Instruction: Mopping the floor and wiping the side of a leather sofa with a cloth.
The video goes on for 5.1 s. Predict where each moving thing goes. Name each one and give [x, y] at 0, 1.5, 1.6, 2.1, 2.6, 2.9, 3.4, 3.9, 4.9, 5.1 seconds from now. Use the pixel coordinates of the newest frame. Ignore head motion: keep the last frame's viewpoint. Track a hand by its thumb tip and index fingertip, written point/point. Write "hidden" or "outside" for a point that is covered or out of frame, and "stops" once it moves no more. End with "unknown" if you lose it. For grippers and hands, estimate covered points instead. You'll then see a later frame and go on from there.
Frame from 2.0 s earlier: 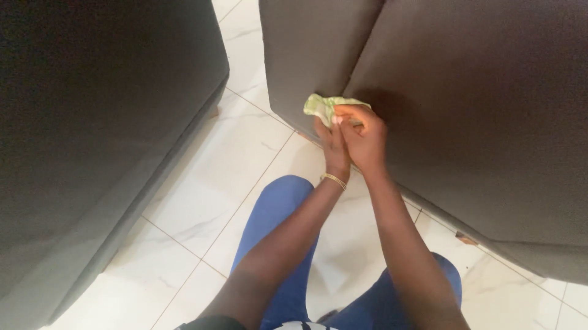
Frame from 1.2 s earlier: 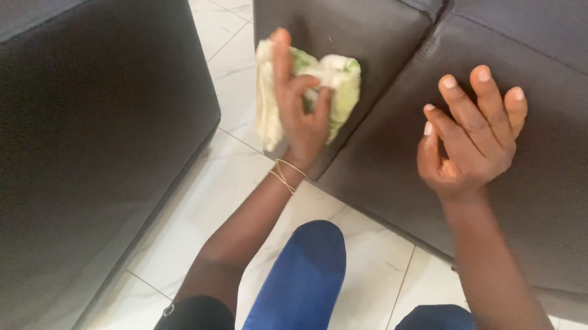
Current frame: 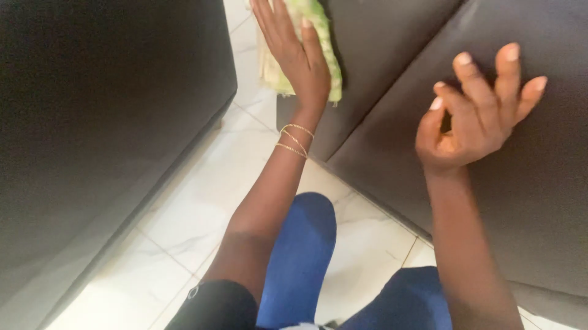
green and white cloth: [300, 50] [292, 132] [302, 145] [287, 119] [303, 125] [282, 126] [306, 158] [323, 160] [325, 127] [314, 110]
left hand: [307, 20]/outside [289, 123]/[272, 124] [287, 136]/[283, 140] [280, 111]/[267, 112] [303, 118]/[283, 116] [272, 117]/[271, 114] [290, 147]/[291, 150] [339, 155]/[323, 159] [348, 131]/[323, 124] [325, 103]/[301, 94]
right hand: [444, 99]/[434, 94] [360, 122]/[353, 124] [359, 119]/[353, 122] [355, 116]/[350, 120] [355, 115]/[352, 121] [358, 117]/[353, 123] [359, 122]/[354, 125] [364, 121]/[358, 122] stops

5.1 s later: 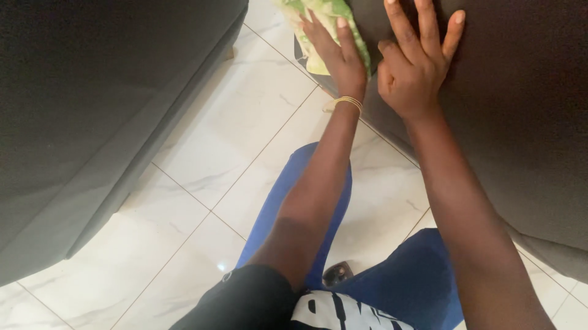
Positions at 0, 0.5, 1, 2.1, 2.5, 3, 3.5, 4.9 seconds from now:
green and white cloth: [325, 33] [341, 49] hidden hidden hidden hidden hidden hidden
left hand: [342, 22]/[309, 9] [363, 62]/[347, 52] unknown
right hand: [397, 45]/[387, 53] [388, 71]/[372, 80] unknown

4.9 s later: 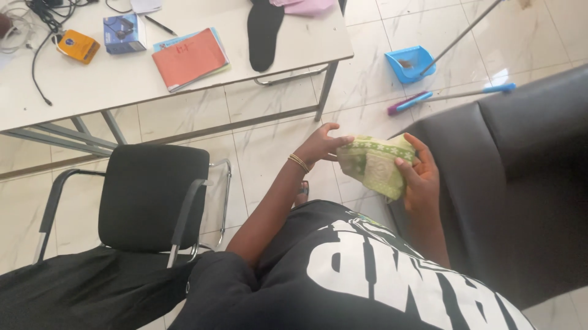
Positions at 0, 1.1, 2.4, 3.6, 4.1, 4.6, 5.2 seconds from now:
green and white cloth: [375, 163] [359, 29] [317, 24] [493, 139] [500, 116] [486, 123] [534, 107]
blue broom with metal handle: [452, 95] [452, 95] [452, 95] [452, 95] [452, 95] [457, 100] [457, 57]
left hand: [350, 138]/[336, 127] [337, 27]/[324, 15] [308, 12]/[303, 13] [476, 119]/[490, 112] [504, 88]/[506, 88] [490, 98]/[501, 96] [497, 12]/[503, 11]
right hand: [397, 162]/[406, 136] [379, 22]/[380, 17] [334, 30]/[342, 18] [490, 161]/[516, 170] [486, 104]/[518, 119] [475, 117]/[503, 130] [516, 94]/[552, 106]

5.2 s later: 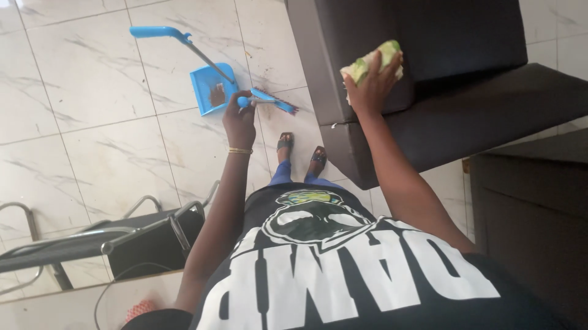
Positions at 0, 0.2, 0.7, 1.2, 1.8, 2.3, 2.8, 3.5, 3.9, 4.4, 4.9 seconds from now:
green and white cloth: [372, 66] [350, 72] [341, 23] outside outside outside outside outside outside outside outside
blue broom with metal handle: [263, 101] [265, 106] [262, 78] outside outside outside outside outside outside outside outside
left hand: [252, 104]/[249, 95] [257, 103]/[252, 94] [250, 65]/[247, 55] outside outside outside outside outside outside outside outside
right hand: [346, 76]/[379, 50] [334, 99]/[341, 66] [332, 35]/[349, 9] outside outside outside outside outside outside outside outside

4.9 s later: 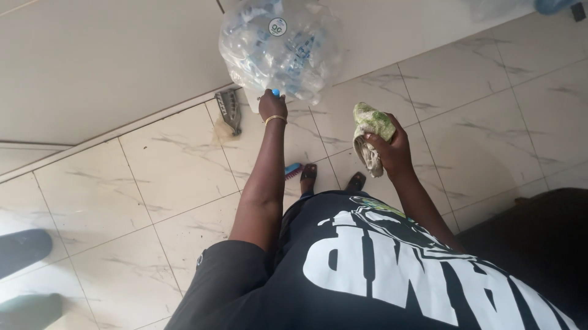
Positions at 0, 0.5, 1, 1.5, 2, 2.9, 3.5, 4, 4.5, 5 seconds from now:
green and white cloth: [372, 134] [358, 130] [373, 128] [465, 177] [542, 260] outside outside outside outside outside
blue broom with metal handle: [282, 134] [277, 129] [276, 130] [301, 130] [301, 130] hidden hidden hidden hidden hidden
left hand: [284, 96]/[275, 95] [282, 91]/[268, 91] [281, 94]/[268, 96] [441, 144]/[433, 149] [533, 233]/[523, 227] outside outside outside outside outside
right hand: [367, 135]/[369, 119] [354, 133]/[356, 115] [371, 131]/[373, 116] [492, 186]/[484, 176] [571, 291]/[561, 265] outside outside outside outside outside

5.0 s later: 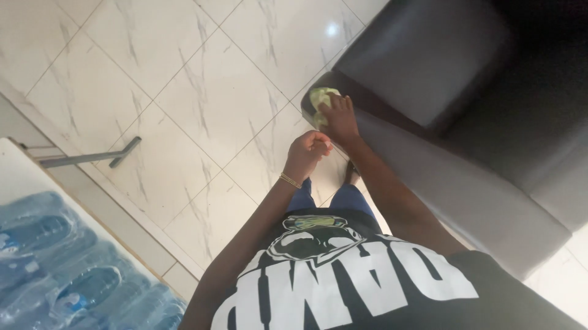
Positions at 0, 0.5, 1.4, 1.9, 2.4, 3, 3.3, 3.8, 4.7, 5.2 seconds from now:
green and white cloth: [322, 103] [467, 203] [401, 148] [360, 111] [391, 94] [378, 96] [412, 114] [315, 75] [382, 97] [348, 82]
left hand: [327, 144]/[328, 142] [376, 163]/[377, 163] [351, 132]/[351, 133] [337, 116]/[339, 117] [362, 96]/[364, 98] [377, 75]/[378, 76] [379, 75]/[379, 78] [364, 83]/[364, 86] [367, 88]/[369, 88] [365, 72]/[366, 74]
right hand: [322, 126]/[320, 107] [450, 199]/[469, 195] [387, 167]/[390, 157] [362, 126]/[360, 115] [388, 96]/[397, 77] [387, 97]/[380, 91] [400, 106]/[392, 105] [306, 78]/[305, 68] [384, 89]/[386, 93] [349, 72]/[351, 71]

